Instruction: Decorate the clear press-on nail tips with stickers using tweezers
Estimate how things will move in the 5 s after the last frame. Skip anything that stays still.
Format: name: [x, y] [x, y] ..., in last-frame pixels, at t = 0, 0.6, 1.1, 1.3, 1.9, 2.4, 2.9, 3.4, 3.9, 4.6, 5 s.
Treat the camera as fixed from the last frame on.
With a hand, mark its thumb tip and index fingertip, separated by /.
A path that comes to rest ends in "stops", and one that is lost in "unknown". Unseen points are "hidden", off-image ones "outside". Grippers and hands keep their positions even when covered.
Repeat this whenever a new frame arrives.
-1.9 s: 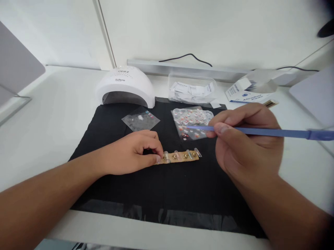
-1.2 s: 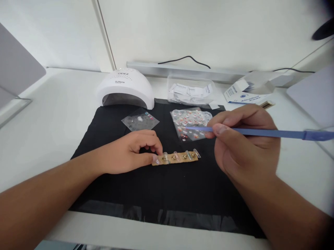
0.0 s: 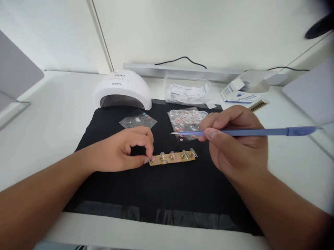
blue tweezers: [244, 133] [243, 132] [244, 131] [242, 132] [244, 131] [220, 130] [218, 127] [270, 195] [260, 189] [258, 191] [248, 192]
clear sheet with a few stickers: [138, 122] [138, 122] [143, 124] [142, 125] [139, 128] [143, 129] [137, 127] [147, 148] [160, 185] [166, 178] hidden
left hand: [145, 155]/[148, 160] [136, 124]/[136, 126] [133, 123]/[137, 123] [133, 123]/[134, 122] [127, 119]/[132, 120] [141, 129]/[137, 110] [136, 125]/[137, 105] [141, 128]/[141, 134] [157, 152]/[147, 155] [157, 155]/[153, 155] [160, 156]/[146, 165]
right hand: [201, 129]/[217, 130] [200, 128]/[216, 130] [199, 127]/[215, 130] [199, 126]/[215, 130] [201, 125]/[216, 128] [189, 126]/[191, 124] [191, 123]/[191, 123] [206, 173]/[220, 183] [204, 172]/[213, 178] [202, 172]/[211, 172] [204, 180]/[214, 184]

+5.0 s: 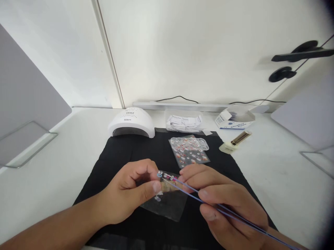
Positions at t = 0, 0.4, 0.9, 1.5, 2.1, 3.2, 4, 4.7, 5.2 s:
blue tweezers: [224, 210] [229, 210] [231, 208] [229, 208] [228, 215] [233, 219] [229, 218] [229, 218] [230, 216]
clear sheet with a few stickers: [165, 197] [168, 196] [168, 191] [166, 185] [165, 185] [172, 209] [174, 213] [171, 229] [159, 243]
left hand: [163, 182]/[152, 190] [163, 189]/[157, 179] [161, 189]/[162, 174] [161, 186]/[159, 182] [162, 187]/[161, 188] [169, 208]/[170, 208] [169, 209]/[172, 214] [171, 215]/[169, 220] [171, 229]/[161, 234]
right hand: [198, 204]/[198, 202] [203, 205]/[200, 201] [210, 205]/[202, 198] [209, 208]/[203, 201] [207, 213]/[203, 214] [220, 228]/[213, 231] [227, 208]/[218, 230] [228, 228]/[219, 237] [225, 225]/[221, 227]

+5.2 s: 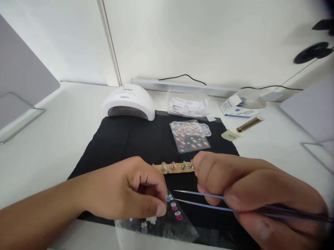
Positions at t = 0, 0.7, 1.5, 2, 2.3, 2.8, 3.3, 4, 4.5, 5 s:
blue tweezers: [250, 209] [255, 206] [254, 215] [245, 240] [243, 244] [186, 237] [251, 244] [190, 236] [188, 239] [201, 239]
clear sheet with a few stickers: [154, 224] [168, 212] [156, 193] [155, 201] [158, 197] [161, 197] [161, 194] [160, 199] [163, 198] [164, 186]
left hand: [168, 212]/[156, 215] [168, 218]/[170, 187] [168, 180]/[168, 161] [169, 190]/[163, 175] [170, 189]/[173, 166] [170, 189]/[173, 174] [167, 190]/[171, 187] [167, 188]/[179, 165] [167, 188]/[176, 171] [166, 185]/[175, 180]

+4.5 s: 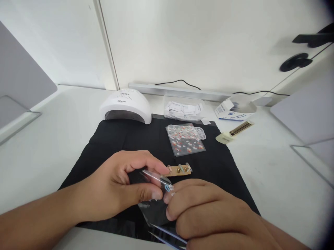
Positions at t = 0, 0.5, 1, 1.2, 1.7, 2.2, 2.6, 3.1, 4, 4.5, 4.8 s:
blue tweezers: [180, 242] [192, 242] [239, 204] [239, 206] [240, 213] [237, 200] [235, 204] [233, 210] [232, 205] [230, 210] [229, 209]
clear sheet with a few stickers: [157, 201] [159, 190] [161, 194] [160, 195] [157, 212] [150, 224] [148, 226] [146, 229] [146, 233] [146, 235] [147, 236]
left hand: [161, 192]/[170, 175] [161, 189]/[169, 183] [156, 185]/[165, 185] [156, 184]/[162, 187] [157, 189]/[151, 204] [160, 206]/[137, 211] [163, 213]/[136, 209] [161, 216]/[139, 225] [161, 221]/[132, 220] [160, 224]/[129, 220] [160, 226]/[129, 222]
right hand: outside outside [225, 206]/[205, 204] [233, 220]/[208, 212] [226, 221]/[206, 220] [213, 212]/[199, 210] [218, 217]/[202, 218] [222, 231]/[207, 231] [222, 216]/[203, 220] [218, 227]/[202, 230] [222, 228]/[203, 233]

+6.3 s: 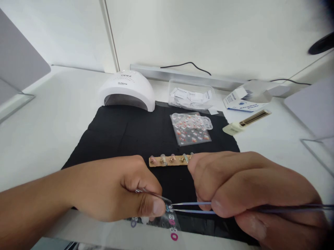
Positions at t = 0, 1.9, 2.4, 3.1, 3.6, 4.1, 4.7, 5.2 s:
blue tweezers: [253, 208] hidden hidden [260, 212] [256, 215] [250, 212] [249, 209] [255, 216]
clear sheet with a few stickers: [150, 226] [174, 185] [176, 189] [177, 189] [174, 188] stops
left hand: [166, 219]/[132, 213] [163, 169]/[151, 183] [161, 172]/[182, 145] [163, 170]/[172, 151] [159, 162]/[167, 156] [156, 164]/[166, 160] [156, 168]/[169, 164] [158, 168]/[169, 162]

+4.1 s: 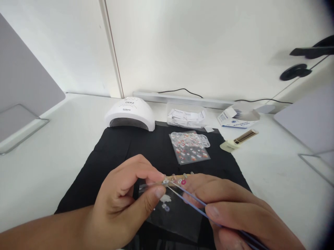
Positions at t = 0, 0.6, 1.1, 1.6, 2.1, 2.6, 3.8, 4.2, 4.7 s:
blue tweezers: [237, 232] [238, 229] [240, 235] [226, 226] [251, 221] [247, 217] [239, 201] [244, 212] [242, 205]
clear sheet with a few stickers: [172, 208] [172, 208] [173, 210] [173, 212] [170, 234] [170, 234] [172, 233] stops
left hand: [158, 186]/[166, 183] [158, 190]/[169, 187] [160, 190]/[169, 185] [165, 191]/[177, 186] [178, 212]/[180, 215] [177, 215]/[179, 219] [176, 219]/[179, 224] [178, 218]/[180, 221] [177, 218]/[179, 221]
right hand: [224, 234]/[205, 212] [222, 230]/[205, 212] [227, 241]/[209, 226] [242, 249]/[219, 233] [233, 226]/[216, 233] [230, 229]/[218, 239] [222, 222]/[221, 236] [233, 226]/[219, 238] [231, 224]/[219, 234]

